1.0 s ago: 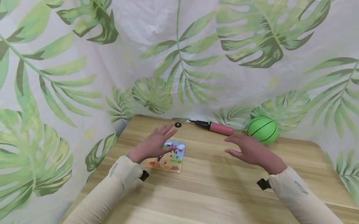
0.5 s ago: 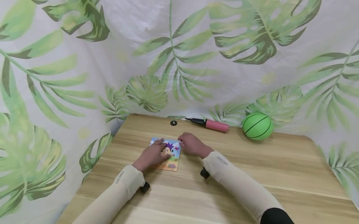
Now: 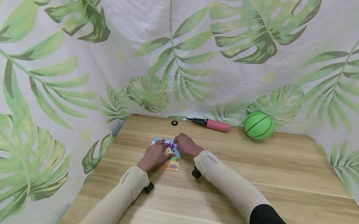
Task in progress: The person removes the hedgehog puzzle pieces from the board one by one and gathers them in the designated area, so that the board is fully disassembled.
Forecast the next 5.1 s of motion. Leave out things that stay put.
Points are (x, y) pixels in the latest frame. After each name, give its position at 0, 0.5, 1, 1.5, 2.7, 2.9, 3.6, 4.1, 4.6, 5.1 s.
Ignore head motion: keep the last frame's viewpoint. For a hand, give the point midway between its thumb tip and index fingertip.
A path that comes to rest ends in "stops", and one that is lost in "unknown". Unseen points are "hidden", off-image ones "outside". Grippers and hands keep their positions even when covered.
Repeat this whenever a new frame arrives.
puzzle piece with sky and pink butterfly: (176, 150) (176, 148) (179, 142) (230, 147) (235, 150) stops
puzzle piece with purple spikes and sky: (168, 144) (168, 144) (168, 144) (168, 144) (168, 144) (168, 144) (165, 144) (166, 144) (177, 138) (222, 145)
left hand: (164, 148) (165, 149) (165, 149) (164, 149) (158, 144) stops
right hand: (170, 143) (169, 143) (174, 138) (221, 142) (185, 136) (168, 139) (162, 140) (160, 141) (172, 135) (215, 140)

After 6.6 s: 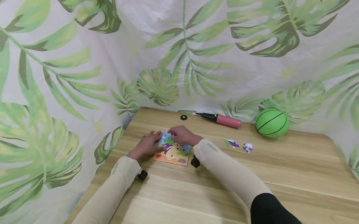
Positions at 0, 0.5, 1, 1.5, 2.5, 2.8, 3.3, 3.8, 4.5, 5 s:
puzzle piece with sky and green bush: (165, 138) (165, 138) (166, 138) (172, 134) (217, 140) stops
puzzle piece with hedgehog snout and grass: (182, 151) (182, 151) (182, 151) (182, 151) (182, 151) (182, 151) (182, 151) (183, 151) (183, 149) (208, 141)
right hand: (164, 134) (163, 135) (161, 134) (166, 129) (212, 134) (209, 132) (178, 142) (176, 144) (176, 144) (201, 137)

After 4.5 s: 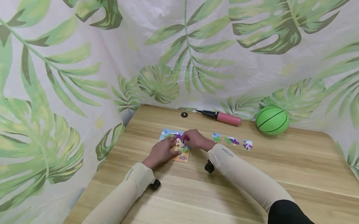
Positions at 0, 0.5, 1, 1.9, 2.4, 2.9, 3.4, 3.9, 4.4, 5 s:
puzzle piece with hedgehog snout and grass: (184, 147) (208, 139) (246, 155) stops
puzzle piece with beige hedgehog body: (173, 147) (173, 147) (173, 147) (173, 147) (173, 147) (173, 147) (174, 146) (175, 145) (216, 145) (228, 154)
left hand: (173, 145) (173, 145) (173, 145) (172, 142) (163, 140) (163, 144) stops
right hand: (177, 142) (202, 135) (239, 150) (238, 142) (189, 138) (168, 140) (168, 140) (169, 137) (209, 136) (223, 143)

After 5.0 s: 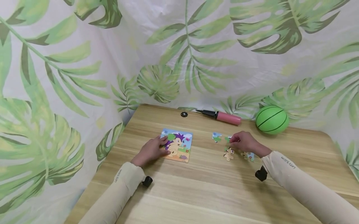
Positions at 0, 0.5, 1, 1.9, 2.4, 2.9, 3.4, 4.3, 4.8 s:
puzzle piece with purple spikes and grass: (167, 146) (167, 146) (167, 146) (165, 143) (208, 139) (215, 148) stops
right hand: (223, 143) (203, 131) (167, 137) (161, 139) (200, 135) (208, 145) (209, 138) (178, 153) (176, 150)

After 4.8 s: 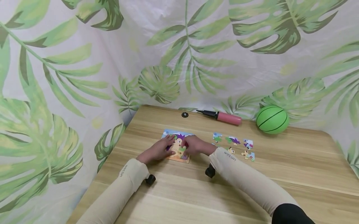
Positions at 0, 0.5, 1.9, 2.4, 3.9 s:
orange puzzle piece with purple rock: (184, 155) (225, 154) (248, 176) stops
orange puzzle piece with hedgehog feet: (174, 156) (174, 156) (174, 156) (174, 156) (208, 146)
right hand: (177, 150) (215, 144) (221, 143) (169, 146) (199, 144)

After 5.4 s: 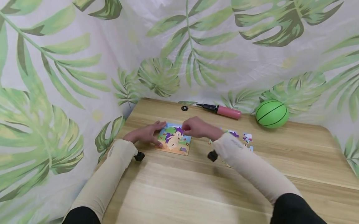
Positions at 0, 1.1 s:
right hand: (177, 133) (163, 137)

